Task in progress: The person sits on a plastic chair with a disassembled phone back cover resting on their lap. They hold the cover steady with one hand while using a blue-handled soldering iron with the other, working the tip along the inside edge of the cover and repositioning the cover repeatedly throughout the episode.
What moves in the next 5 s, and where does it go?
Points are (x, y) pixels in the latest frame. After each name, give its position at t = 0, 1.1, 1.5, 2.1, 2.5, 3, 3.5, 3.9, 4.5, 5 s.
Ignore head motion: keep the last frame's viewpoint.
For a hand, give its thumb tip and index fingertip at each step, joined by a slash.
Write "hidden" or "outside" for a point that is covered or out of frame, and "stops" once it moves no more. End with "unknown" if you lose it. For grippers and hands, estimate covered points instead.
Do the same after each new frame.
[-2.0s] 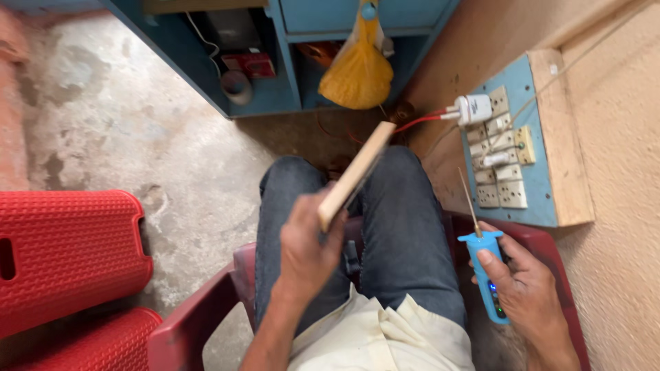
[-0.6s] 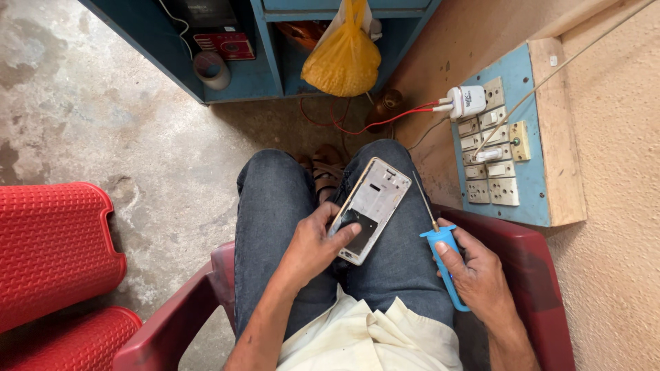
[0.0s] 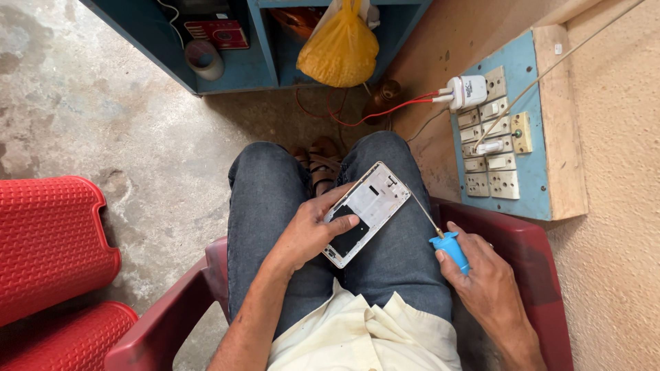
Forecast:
white phone cover with black patch: (364, 213) (341, 226) (342, 227) (345, 227) (347, 228) (348, 228) (351, 226) stops
blue-handled soldering iron: (447, 245) (424, 256) (421, 254) (426, 253) (418, 241) (428, 253) (426, 243) (428, 242) (422, 232) (424, 233)
left hand: (358, 222)/(359, 185) (330, 233)/(336, 195) (330, 236)/(335, 197) (335, 235)/(339, 198) (336, 236)/(341, 199) (337, 234)/(341, 198) (339, 233)/(344, 196) (342, 232)/(348, 196) stops
right hand: (441, 253)/(450, 224) (417, 265)/(428, 234) (413, 263)/(424, 233) (418, 263)/(429, 230) (410, 250)/(423, 221) (421, 263)/(432, 232) (418, 255)/(431, 224) (420, 252)/(433, 222) (414, 242)/(427, 214) (416, 244)/(430, 214)

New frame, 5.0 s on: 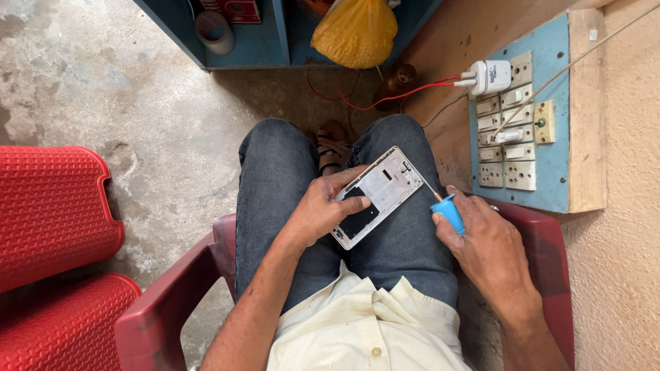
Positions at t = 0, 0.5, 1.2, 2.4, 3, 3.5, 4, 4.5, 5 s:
white phone cover with black patch: (376, 198) (377, 197) (379, 198) (366, 204) (374, 179) (372, 174) stops
blue-handled soldering iron: (445, 208) (448, 210) (453, 222) (471, 235) (481, 229) (485, 227) (482, 228) (481, 228) (485, 232)
left hand: (364, 205)/(372, 169) (365, 204)/(372, 169) (374, 202)/(376, 177) (362, 205)/(362, 176) (376, 173)/(389, 155) (371, 169)/(387, 150) stops
right hand: (437, 219)/(452, 190) (440, 221)/(454, 193) (445, 230)/(460, 203) (462, 250)/(473, 214) (472, 247)/(486, 208) (476, 248)/(491, 202) (475, 247)/(487, 205) (474, 247)/(486, 203) (479, 250)/(490, 208)

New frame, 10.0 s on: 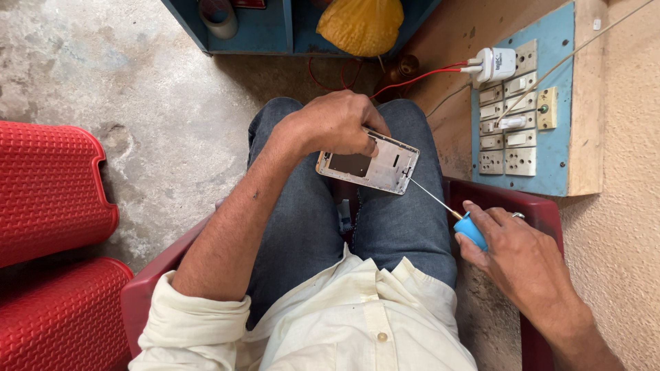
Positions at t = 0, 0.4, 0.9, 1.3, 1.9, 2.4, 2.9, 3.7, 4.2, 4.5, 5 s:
white phone cover with black patch: (368, 160) (368, 159) (368, 160) (367, 160) (367, 159) (366, 160) (366, 159) (362, 165) (356, 171) stops
blue-handled soldering iron: (465, 225) (466, 223) (464, 229) (462, 235) (464, 232) (465, 224) (467, 220) (483, 209) (458, 212) (459, 215) (451, 217)
left hand: (367, 152)/(384, 136) (367, 152)/(383, 135) (367, 152)/(382, 135) (367, 152)/(382, 135) (363, 152)/(381, 137) (364, 152)/(383, 137) (364, 151)/(381, 136) (357, 159)/(373, 142) (360, 173)/(376, 145) (394, 205)/(399, 175) (391, 202)/(393, 194)
right hand: (461, 244)/(468, 198) (460, 241)/(468, 196) (458, 248)/(466, 203) (457, 254)/(463, 209) (457, 251)/(464, 206) (460, 242)/(467, 197) (461, 241)/(470, 195) (478, 221)/(489, 191) (452, 218)/(452, 195) (452, 222)/(453, 198) (443, 224)/(446, 200)

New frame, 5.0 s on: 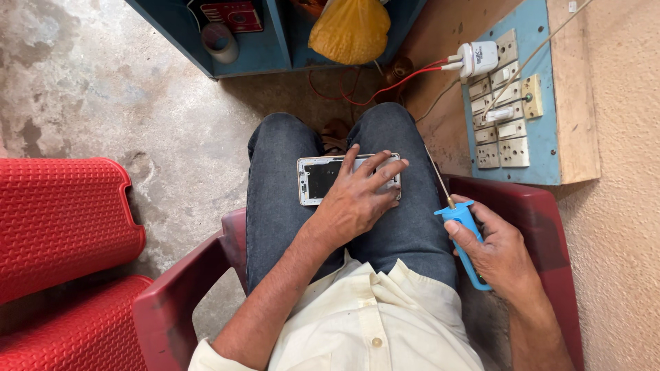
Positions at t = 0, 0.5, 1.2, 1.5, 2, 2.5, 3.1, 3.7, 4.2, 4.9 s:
white phone cover with black patch: (349, 179) (349, 179) (349, 179) (352, 182) (361, 187) (379, 178) stops
blue-handled soldering iron: (457, 217) (456, 219) (456, 221) (439, 223) (436, 217) (410, 222) (403, 223) (404, 221) (400, 220) (404, 217)
left hand: (393, 206)/(394, 198) (399, 192)/(396, 185) (385, 152)/(383, 124) (341, 177)/(334, 155) (344, 183)/(342, 162) (356, 181)/(361, 168) stops
right hand: (448, 225)/(452, 200) (449, 226)/(452, 201) (448, 229)/(451, 206) (433, 229)/(439, 204) (428, 220)/(441, 200) (408, 232)/(418, 202) (395, 234)/(411, 201) (396, 233)/(413, 201) (393, 234)/(409, 201) (395, 230)/(414, 197)

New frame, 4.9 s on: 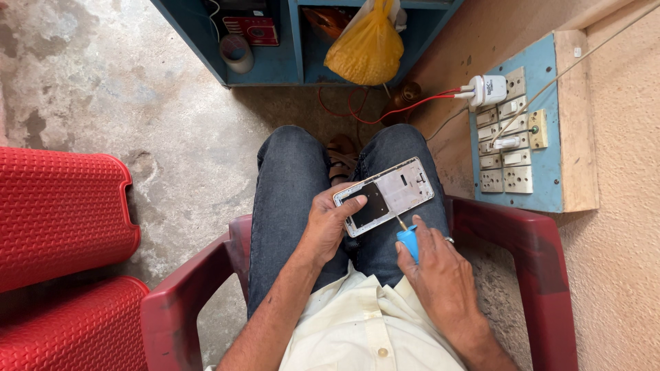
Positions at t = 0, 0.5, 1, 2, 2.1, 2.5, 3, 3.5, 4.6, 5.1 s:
white phone cover with black patch: (384, 197) (383, 197) (384, 197) (384, 197) (384, 196) (379, 198) (367, 194) (369, 195) (376, 195) (376, 196)
blue-handled soldering iron: (408, 236) (405, 239) (410, 236) (411, 237) (414, 235) (403, 240) (384, 238) (389, 239) (405, 237) (401, 240)
left hand: (362, 200)/(367, 188) (363, 200)/(368, 187) (364, 199)/(368, 187) (363, 199)/(369, 187) (363, 199)/(368, 186) (357, 203)/(363, 189) (344, 198)/(349, 186) (347, 198)/(350, 186) (353, 200)/(356, 187) (353, 200)/(356, 185)
right hand: (399, 248)/(419, 217) (396, 251)/(414, 218) (402, 248)/(421, 217) (402, 248)/(420, 216) (405, 247)/(423, 216) (395, 252)/(413, 221) (377, 252)/(395, 218) (381, 250)/(401, 217) (395, 250)/(416, 219) (391, 252)/(412, 221)

